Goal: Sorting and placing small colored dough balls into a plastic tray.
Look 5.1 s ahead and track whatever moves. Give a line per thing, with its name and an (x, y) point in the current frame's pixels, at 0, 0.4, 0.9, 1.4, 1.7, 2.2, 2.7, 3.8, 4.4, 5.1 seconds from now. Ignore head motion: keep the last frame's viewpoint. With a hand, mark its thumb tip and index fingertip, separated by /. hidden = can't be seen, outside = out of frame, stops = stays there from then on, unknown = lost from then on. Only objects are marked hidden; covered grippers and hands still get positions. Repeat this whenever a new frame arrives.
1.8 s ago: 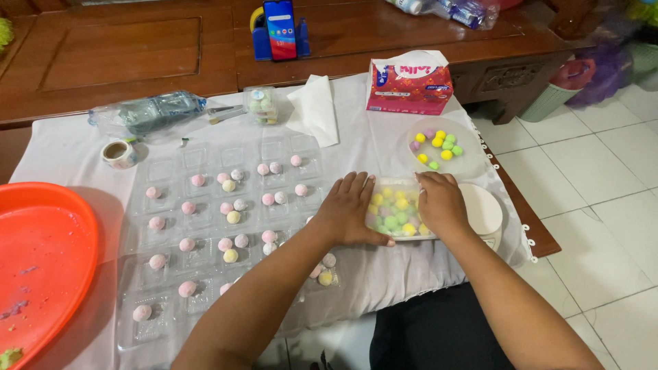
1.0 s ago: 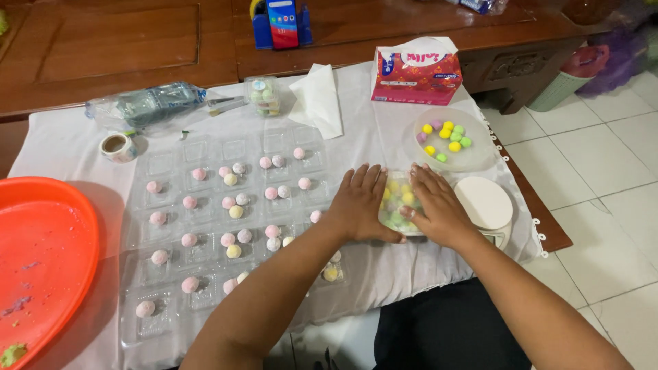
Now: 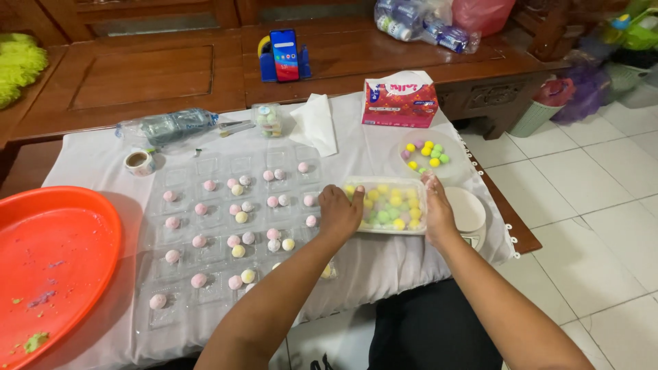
clear rectangular container of dough balls: (387, 208) (388, 191) (336, 196) (317, 191) (326, 153) (361, 150) (354, 143) (330, 136) (332, 130) (328, 192)
clear plastic lid: (387, 205) (387, 188) (338, 212) (317, 206) (333, 160) (363, 151) (354, 143) (330, 136) (335, 146) (326, 178)
left hand: (364, 187)/(339, 191) (352, 165)/(342, 165) (303, 168)/(298, 138) (295, 181)/(282, 152) (335, 187)/(327, 172) (368, 130)/(372, 99) (332, 154)/(319, 82) (304, 155)/(314, 156) (278, 139)/(258, 103) (283, 175)/(296, 196)
right hand: (432, 183)/(430, 172) (444, 174)/(440, 159) (371, 214)/(374, 173) (336, 206)/(325, 183) (329, 162)/(319, 108) (361, 174)/(342, 166) (374, 163)/(375, 147) (342, 134)/(364, 108) (365, 145)/(368, 116) (365, 162)/(353, 176)

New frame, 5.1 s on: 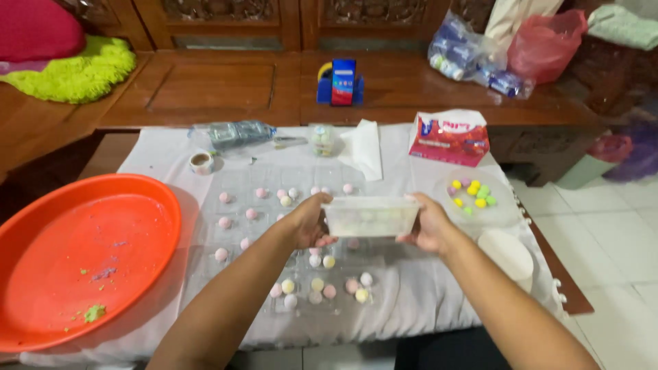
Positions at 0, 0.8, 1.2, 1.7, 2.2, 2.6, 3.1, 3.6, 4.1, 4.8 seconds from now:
clear rectangular container of dough balls: (370, 219) (381, 200) (376, 190) (403, 174) (411, 186) (397, 174) (379, 189) (392, 183) (368, 188) (375, 220)
clear plastic lid: (370, 205) (383, 218) (383, 196) (401, 180) (414, 190) (397, 174) (379, 189) (392, 173) (370, 204) (377, 206)
left hand: (331, 196)/(338, 218) (334, 199)/(335, 190) (393, 220)/(378, 219) (392, 163)/(381, 131) (440, 168)/(440, 151) (360, 144)/(352, 121) (346, 208)/(377, 203) (371, 184)/(350, 160) (353, 192)/(349, 166) (340, 189)/(345, 210)
right hand: (411, 195)/(397, 207) (405, 207)/(405, 168) (375, 192)/(357, 142) (417, 175)/(417, 185) (395, 207)/(379, 201) (437, 184)/(435, 169) (376, 180)/(393, 146) (420, 200)/(428, 163) (394, 194)/(383, 156) (415, 203)/(403, 213)

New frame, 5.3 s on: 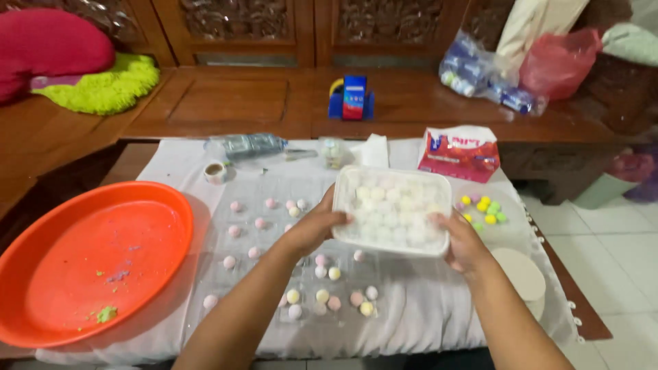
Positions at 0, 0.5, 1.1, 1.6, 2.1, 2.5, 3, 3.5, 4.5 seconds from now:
clear rectangular container of dough balls: (392, 212) (399, 225) (425, 232) (427, 260) (426, 264) (425, 262) (426, 262) (431, 262) (431, 262)
clear plastic lid: (392, 210) (398, 253) (426, 229) (428, 256) (428, 260) (426, 257) (428, 254) (433, 252) (480, 220)
left hand: (349, 218)/(341, 181) (361, 207)/(364, 188) (389, 207)/(380, 207) (410, 212)/(408, 212) (414, 219)/(411, 224) (414, 213)/(414, 218) (418, 209)/(418, 215) (407, 196)/(411, 185) (211, 293)/(211, 274)
right hand: (436, 220)/(429, 205) (435, 227)/(431, 210) (457, 238)/(438, 251) (460, 251)/(463, 252) (459, 253)/(466, 256) (461, 252)/(466, 254) (463, 253)/(470, 255) (467, 252)/(470, 259) (490, 255)/(492, 252)

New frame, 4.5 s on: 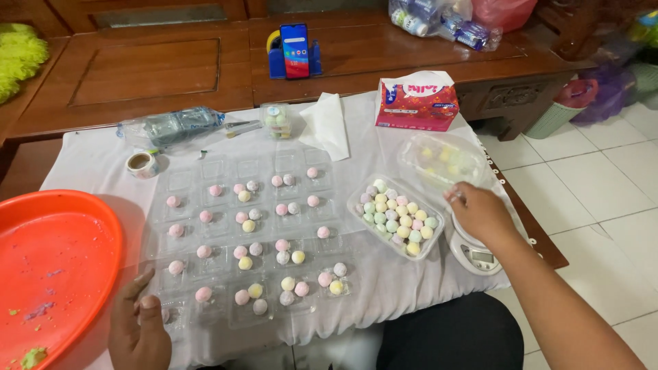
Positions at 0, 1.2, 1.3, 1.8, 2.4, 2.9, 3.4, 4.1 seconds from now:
clear rectangular container of dough balls: (397, 218) (396, 213) (400, 214) (330, 240) (215, 253) (219, 256) (226, 256) (231, 256)
pale green dough ball: hidden hidden hidden (371, 243) (258, 230) (261, 230) (267, 233) (272, 223)
pale purple dough ball: hidden hidden hidden (357, 262) (259, 256) (261, 257) (266, 260) (269, 259)
pale yellow dough ball: hidden hidden hidden (376, 258) (271, 239) (271, 239) (274, 241) (279, 244)
pale green dough ball: hidden hidden hidden (372, 219) (246, 205) (246, 206) (254, 208) (258, 213)
left hand: (151, 300)/(148, 277) (284, 289)/(286, 267) (287, 287)/(288, 266) (236, 256)/(261, 237) (186, 281)/(199, 251) (191, 283)/(203, 253) stops
right hand: (453, 199)/(456, 195) (430, 233)/(427, 232) (437, 235)/(433, 236) (392, 243)/(375, 233) (276, 233)/(270, 214) (271, 240)/(264, 223) (276, 239)/(269, 223) (281, 230)/(279, 214)

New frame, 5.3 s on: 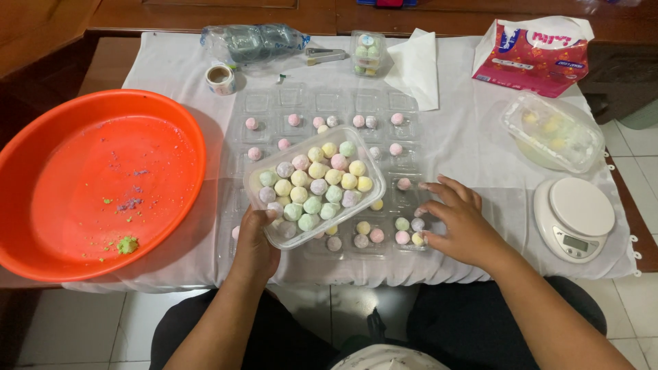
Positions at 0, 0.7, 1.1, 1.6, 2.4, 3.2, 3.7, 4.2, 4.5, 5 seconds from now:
clear rectangular container of dough balls: (314, 188) (331, 197) (333, 195) (328, 189) (341, 198) (334, 194) (344, 203) (322, 189) (325, 191) (333, 198)
pale purple dough ball: (351, 198) (364, 209) (367, 204) (423, 176) hidden (417, 202) stops
pale yellow dough ball: (364, 184) (378, 196) (376, 193) (373, 182) (388, 198) (416, 188) stops
pale green dough ball: (347, 148) (364, 161) (365, 156) (354, 150) (374, 162) (364, 156) (377, 168) (412, 183) (402, 200) hidden
left hand: (274, 215)/(280, 181) (289, 220)/(297, 188) (303, 218)/(304, 195) (295, 213)/(295, 188) (306, 222)/(309, 194) (295, 218)/(300, 189) (307, 225)/(310, 197) (286, 214)/(290, 186) (287, 216)/(291, 186) (301, 218)/(305, 195)
right hand: (424, 239)/(423, 216) (388, 216)/(399, 199) (371, 211)/(381, 202) (424, 185)/(435, 178) (381, 206)/(380, 186) (415, 176)/(421, 165) (382, 176)/(385, 161) (415, 195)/(423, 181) (407, 201)/(412, 185) (354, 210)/(367, 197)

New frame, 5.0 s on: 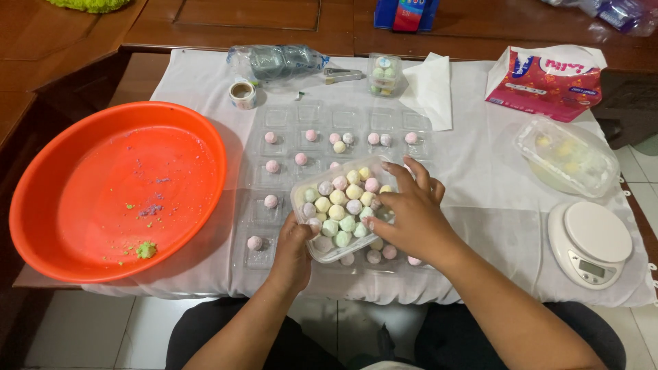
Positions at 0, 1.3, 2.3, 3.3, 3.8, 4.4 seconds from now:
clear rectangular container of dough balls: (347, 209) (334, 194) (340, 209) (331, 195) stops
pale green dough ball: (367, 215) (425, 168) hidden (423, 168) stops
pale purple dough ball: hidden hidden (358, 206) (423, 179) hidden hidden
pale yellow dough ball: hidden (378, 188) hidden (374, 190) (382, 200) (415, 178)
pale yellow dough ball: hidden hidden hidden (361, 188) (370, 197) (374, 193)
left hand: (316, 226)/(319, 205) (297, 213)/(307, 202) (314, 224)/(319, 204) (297, 212)/(300, 195) (305, 218)/(309, 197) (299, 214)/(303, 194)
right hand: (367, 221)/(379, 210) (427, 176)/(433, 166) (376, 225)/(366, 209) (426, 180)/(434, 171) (375, 208)/(374, 189) (415, 184)/(422, 174)

